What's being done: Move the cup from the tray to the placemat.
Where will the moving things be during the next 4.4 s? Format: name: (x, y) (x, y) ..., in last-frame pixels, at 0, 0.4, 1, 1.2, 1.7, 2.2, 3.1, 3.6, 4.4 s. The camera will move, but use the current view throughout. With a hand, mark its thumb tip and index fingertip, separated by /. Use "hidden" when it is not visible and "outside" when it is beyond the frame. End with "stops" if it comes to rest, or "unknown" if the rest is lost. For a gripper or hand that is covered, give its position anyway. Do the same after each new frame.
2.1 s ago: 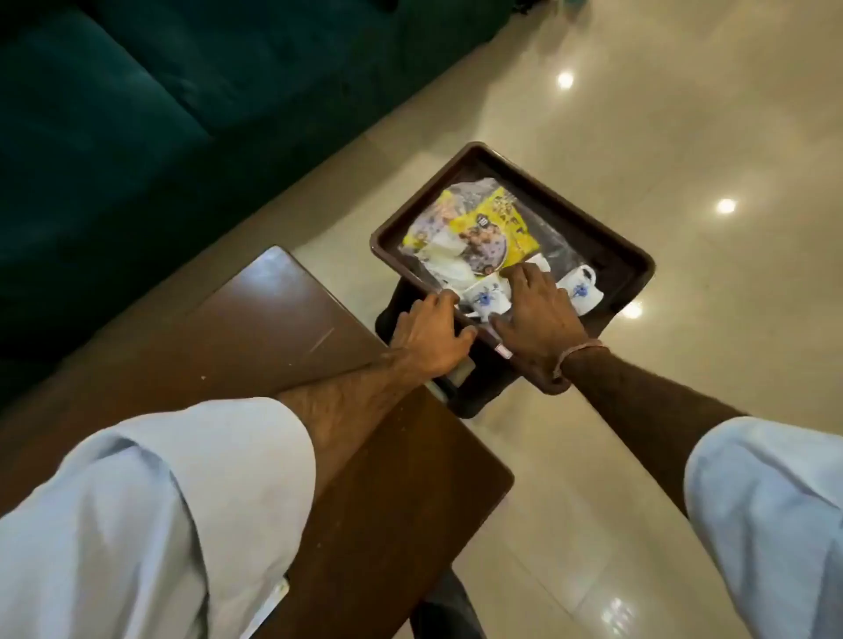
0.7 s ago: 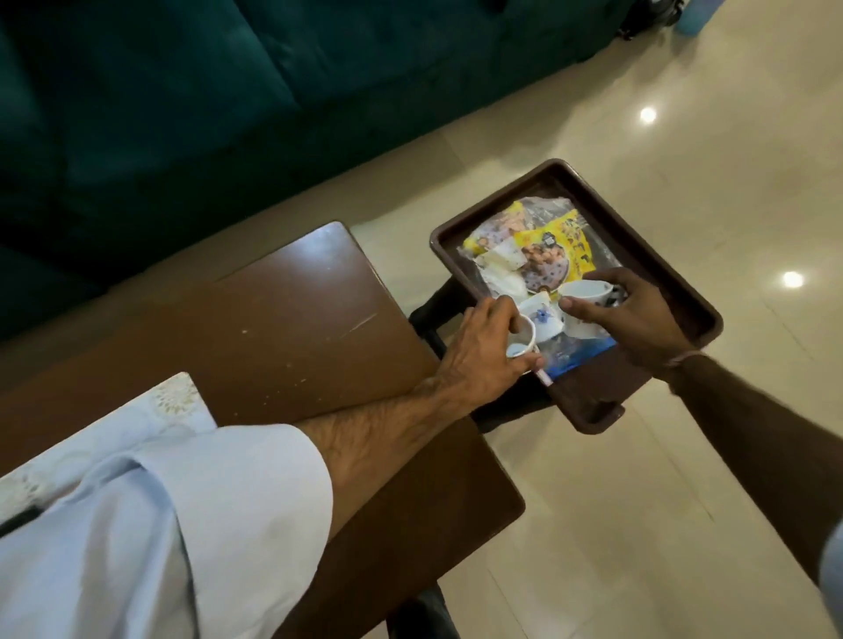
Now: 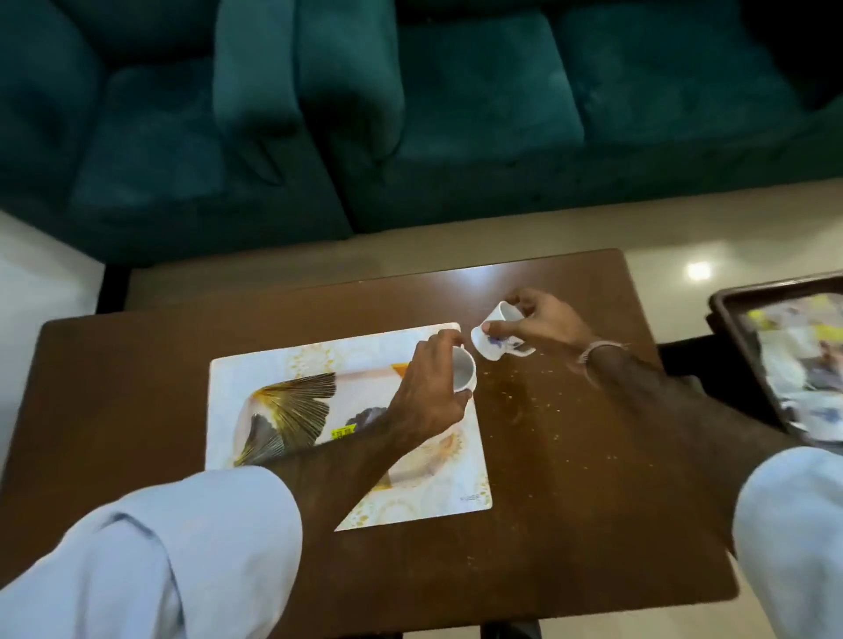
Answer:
white cup with blue flower: (460, 370) (356, 422) (332, 451) (330, 450) (326, 451) (316, 453) stops
white cup with blue flower: (499, 331) (367, 374) (321, 408) (312, 409) stops
left hand: (476, 392)/(464, 340) (367, 440)/(357, 400) (331, 483)/(320, 427) (326, 481)/(313, 429) (333, 483)/(305, 429) (285, 389)/(268, 356) (449, 81)/outside (816, 205)/(814, 87) outside/(823, 380)
right hand: (485, 326)/(502, 308) (343, 349)/(384, 353) (304, 364)/(357, 375) (302, 370)/(353, 378) (307, 371)/(340, 373) (288, 346)/(324, 348) (462, 54)/outside outside outside

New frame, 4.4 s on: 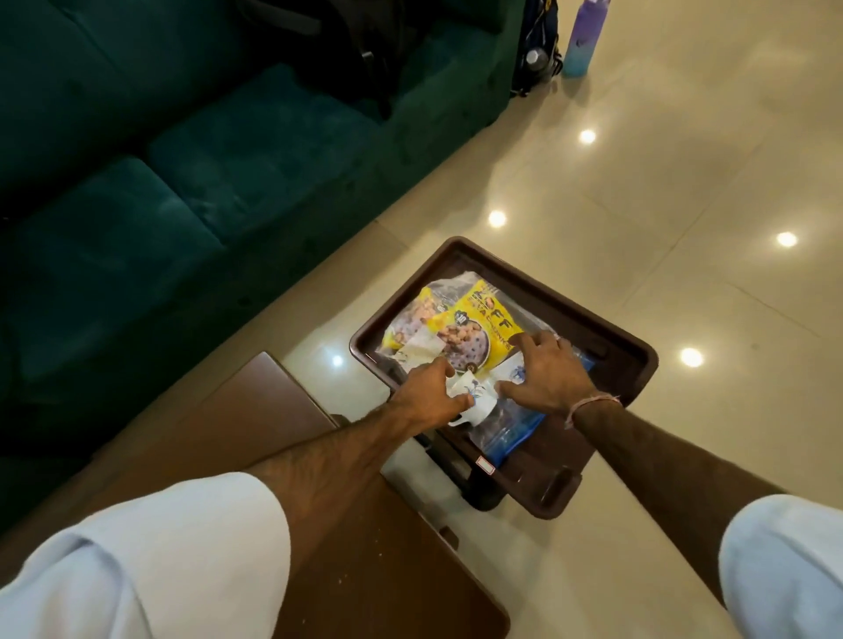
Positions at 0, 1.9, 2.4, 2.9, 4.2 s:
white cup with blue flower: (472, 398) outside outside outside outside
white cup with blue flower: (512, 372) outside outside outside outside
left hand: (474, 396)/(450, 372) outside unknown
right hand: (495, 386)/(515, 343) outside outside outside outside

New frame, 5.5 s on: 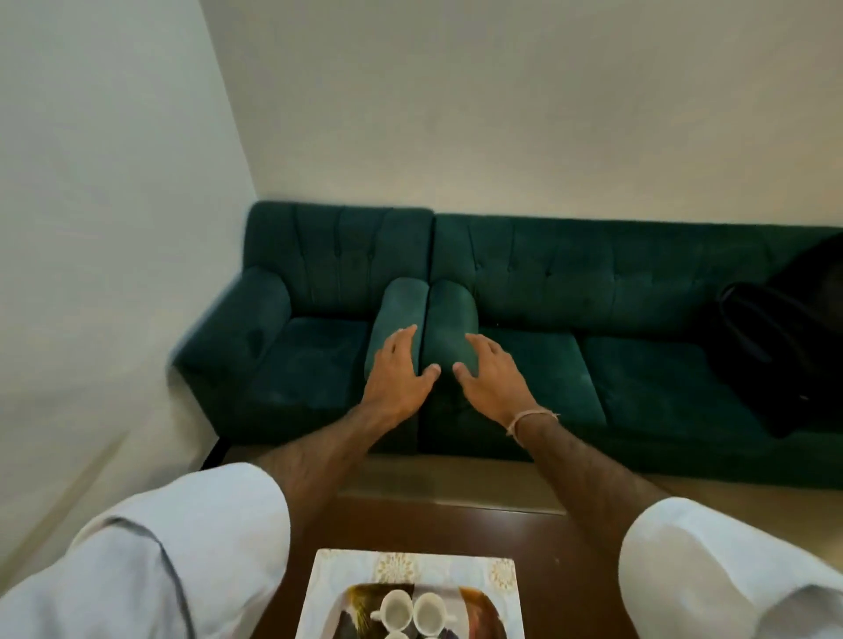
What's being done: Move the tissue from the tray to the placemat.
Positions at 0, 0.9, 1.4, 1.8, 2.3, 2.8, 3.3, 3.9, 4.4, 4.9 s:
left hand: (437, 364)/(410, 324) (680, 271)/(660, 199) outside outside outside outside outside outside outside outside
right hand: (456, 363)/(470, 334) (742, 269)/(758, 227) outside outside outside outside unknown

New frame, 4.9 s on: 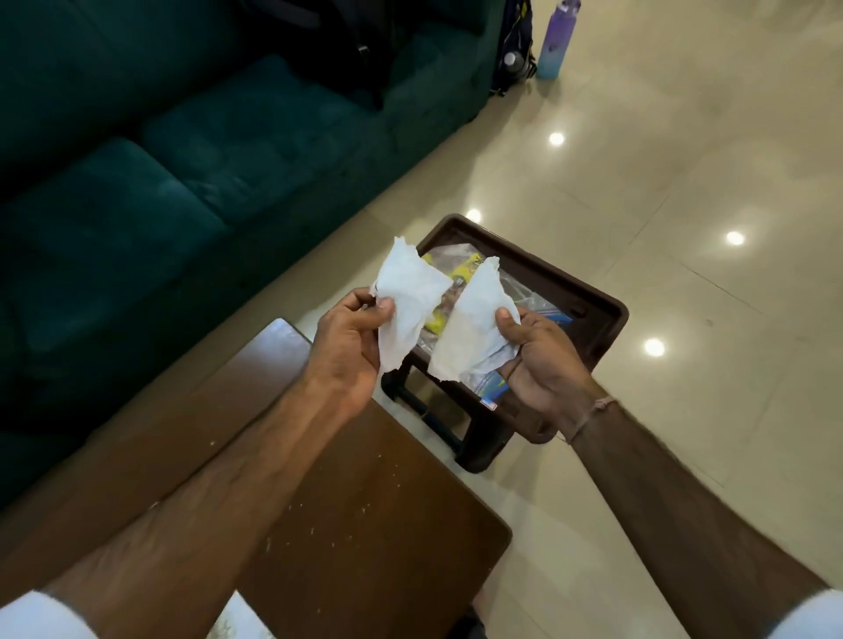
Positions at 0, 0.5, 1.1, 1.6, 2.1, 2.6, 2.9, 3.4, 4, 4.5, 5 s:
white tissue: (468, 325) (353, 387) (182, 505) outside outside outside outside hidden hidden hidden hidden
left hand: (396, 307)/(388, 296) (345, 409)/(339, 377) (204, 516)/(177, 487) outside outside outside outside unknown
right hand: (496, 311)/(476, 302) (398, 351)/(359, 356) (218, 485)/(219, 458) (173, 611)/(182, 598) outside/(185, 637) outside/(163, 608) outside unknown

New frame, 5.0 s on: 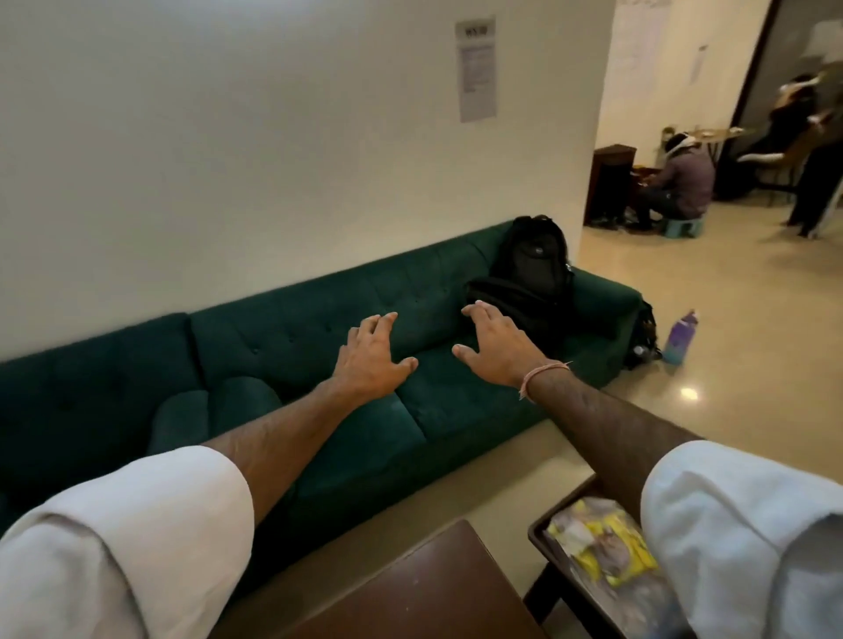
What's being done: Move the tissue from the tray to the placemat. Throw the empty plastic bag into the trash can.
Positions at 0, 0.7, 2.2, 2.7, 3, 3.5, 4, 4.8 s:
clear plastic bag with blue zip: (619, 567) (619, 567) (627, 546) (616, 538) (619, 543) (655, 580) (638, 573) (613, 552)
yellow soya chunk packets: (606, 544) (606, 544) (606, 544) (644, 576) (673, 600) outside (716, 606) (570, 475)
left hand: (416, 359)/(391, 310) (594, 513)/(573, 472) (651, 576)/(652, 561) (637, 572)/(639, 559) (632, 575)/(635, 558) (652, 598)/(653, 585) (678, 617)/(657, 598) (543, 469)/(534, 457)
right hand: (455, 347)/(466, 309) (639, 511)/(651, 487) unknown

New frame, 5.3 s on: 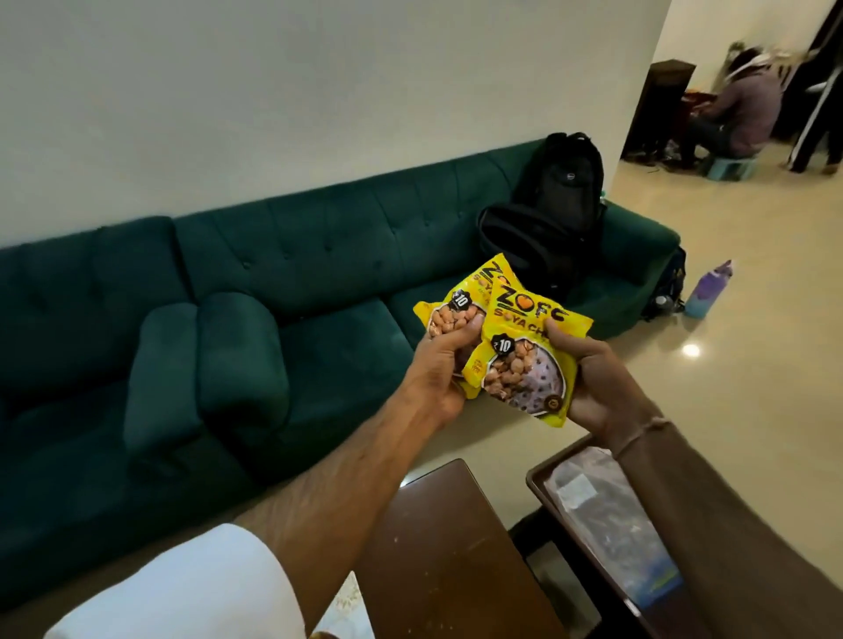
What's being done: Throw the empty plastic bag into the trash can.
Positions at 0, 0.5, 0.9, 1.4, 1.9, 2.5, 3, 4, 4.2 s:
clear plastic bag with blue zip: (609, 520) (609, 520) (630, 498) (645, 462) (658, 415) (470, 229) outside hidden hidden
yellow soya chunk packets: (504, 340) (682, 405) (745, 513) (712, 585) (683, 529) hidden hidden hidden hidden
left hand: (492, 324)/(494, 316) (607, 505)/(606, 517) (677, 617)/(639, 548) (629, 506)/(626, 492) (612, 402)/(627, 402) (401, 233)/(358, 207) outside unknown
right hand: (537, 326)/(508, 319) (708, 397)/(687, 384) (771, 503)/(745, 487) (722, 573)/(705, 568) (660, 456)/(653, 415) (509, 182)/(528, 157) outside unknown

